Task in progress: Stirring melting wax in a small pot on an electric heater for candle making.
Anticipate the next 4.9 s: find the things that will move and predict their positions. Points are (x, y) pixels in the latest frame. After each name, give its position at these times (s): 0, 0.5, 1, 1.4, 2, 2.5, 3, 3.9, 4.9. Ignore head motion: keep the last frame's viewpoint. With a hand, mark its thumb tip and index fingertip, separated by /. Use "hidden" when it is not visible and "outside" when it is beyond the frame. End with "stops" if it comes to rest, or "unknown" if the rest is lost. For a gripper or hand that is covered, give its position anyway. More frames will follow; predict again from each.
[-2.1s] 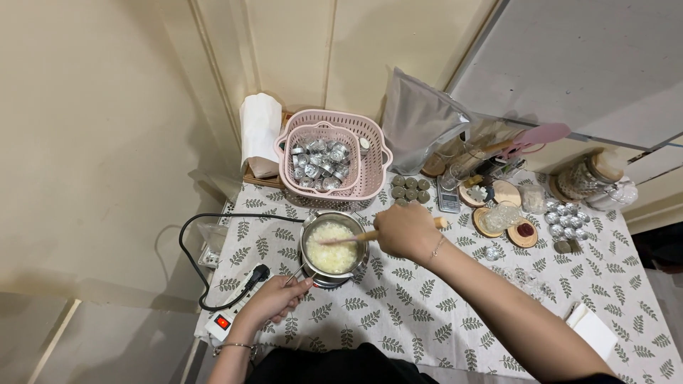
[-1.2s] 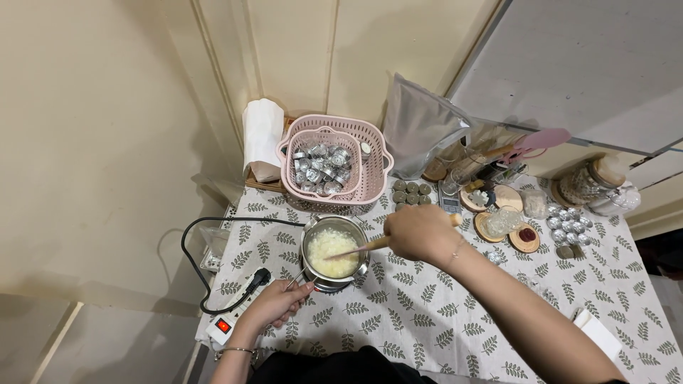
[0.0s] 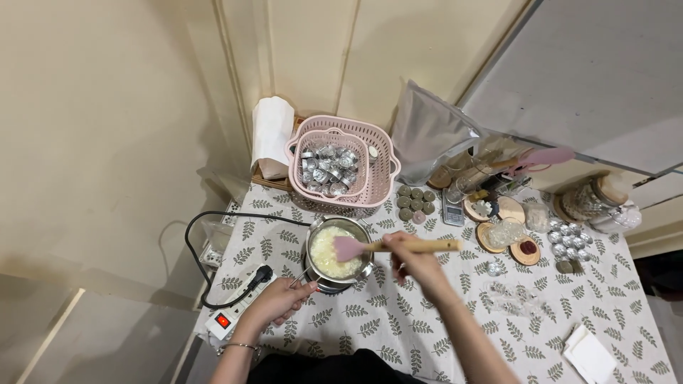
pink silicone spatula with wooden handle: (395, 246) (393, 248) (384, 259) (374, 264) (375, 258) (378, 254) (378, 265) (376, 267) (379, 262)
right hand: (386, 238)/(385, 251) (383, 245)/(385, 248) (374, 255)/(376, 261) (363, 263)/(368, 268) (363, 266)/(371, 261) (363, 256)/(372, 259) (367, 272)/(361, 265) (362, 274)/(359, 273) (364, 258)/(360, 261)

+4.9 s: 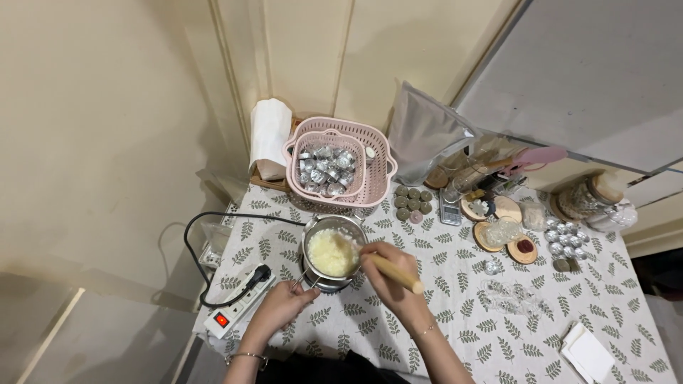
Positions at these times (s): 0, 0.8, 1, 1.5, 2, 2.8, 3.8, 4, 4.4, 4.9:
pink silicone spatula with wooden handle: (378, 262) (374, 238) (377, 238) (369, 223) (363, 214) (362, 218) (390, 243) (383, 250) (372, 248) (369, 246)
right hand: (363, 259)/(358, 262) (366, 238)/(361, 239) (368, 242)/(363, 249) (358, 229)/(354, 234) (350, 218)/(349, 226) (349, 225)/(351, 227) (381, 235)/(381, 244) (378, 245)/(373, 250) (361, 253)/(358, 254) (358, 242)/(357, 247)

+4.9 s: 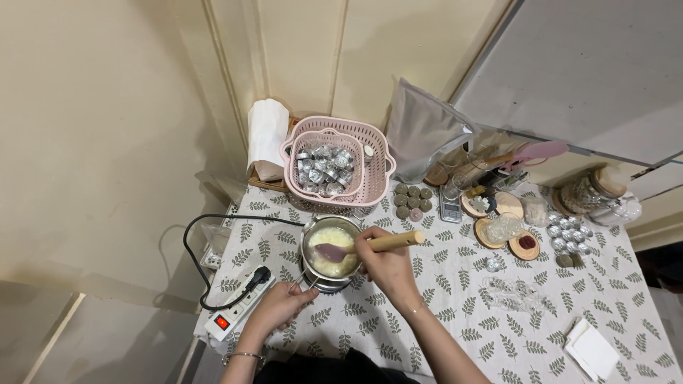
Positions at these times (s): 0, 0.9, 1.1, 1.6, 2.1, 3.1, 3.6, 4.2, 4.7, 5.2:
pink silicone spatula with wooden handle: (369, 245) (381, 255) (380, 259) (376, 252) (368, 249) (369, 243) (368, 233) (357, 233) (359, 235) (363, 228)
right hand: (358, 242)/(357, 246) (371, 254)/(368, 256) (366, 262)/(364, 264) (363, 252)/(363, 255) (359, 252)/(356, 253) (358, 242)/(356, 244) (353, 239)/(357, 241) (345, 235)/(347, 236) (343, 237)/(345, 240) (349, 234)/(353, 235)

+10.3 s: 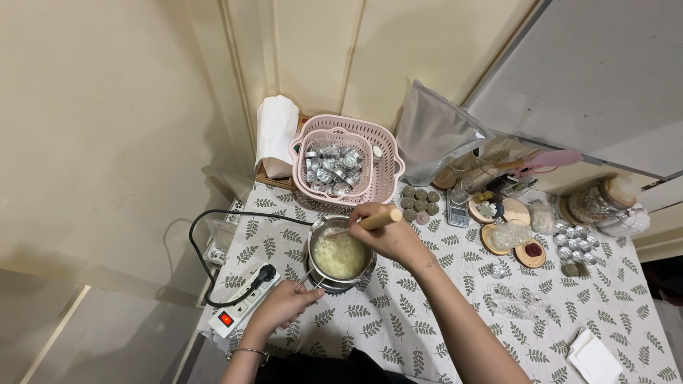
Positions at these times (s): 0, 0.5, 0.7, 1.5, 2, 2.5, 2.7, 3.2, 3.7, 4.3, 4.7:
pink silicone spatula with wooden handle: (364, 224) (377, 227) (380, 226) (364, 230) (368, 234) (368, 233) (366, 229) (372, 232) (374, 233) (379, 235) (377, 240)
right hand: (350, 229)/(352, 226) (365, 225)/(369, 236) (367, 223)/(372, 229) (350, 233)/(352, 234) (352, 237)/(354, 238) (353, 240)/(356, 242) (353, 232)/(356, 233) (356, 234)/(357, 237) (360, 236)/(362, 240) (363, 237)/(367, 240) (361, 243)/(364, 246)

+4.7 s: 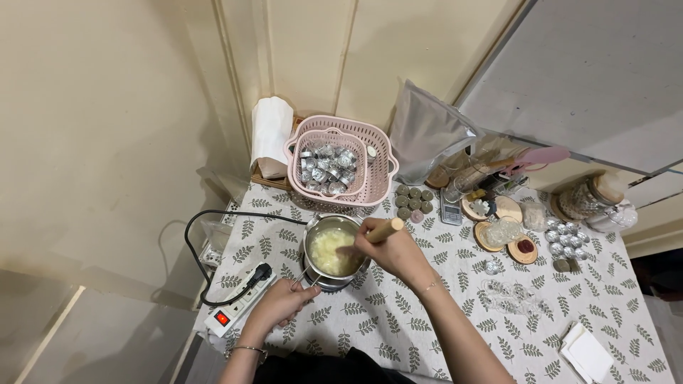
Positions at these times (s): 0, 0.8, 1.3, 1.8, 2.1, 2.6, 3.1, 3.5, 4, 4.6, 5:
pink silicone spatula with wooden handle: (371, 237) (370, 239) (373, 236) (366, 229) (365, 235) (367, 232) (367, 228) (368, 230) (380, 226) (377, 232) (385, 225)
right hand: (356, 240)/(359, 243) (352, 246)/(354, 249) (357, 243)/(359, 245) (353, 233)/(357, 236) (349, 242)/(353, 241) (353, 238)/(358, 241) (353, 234)/(358, 236) (353, 236)/(357, 239) (368, 228)/(369, 235) (366, 232)/(365, 236) (371, 222)/(371, 228)

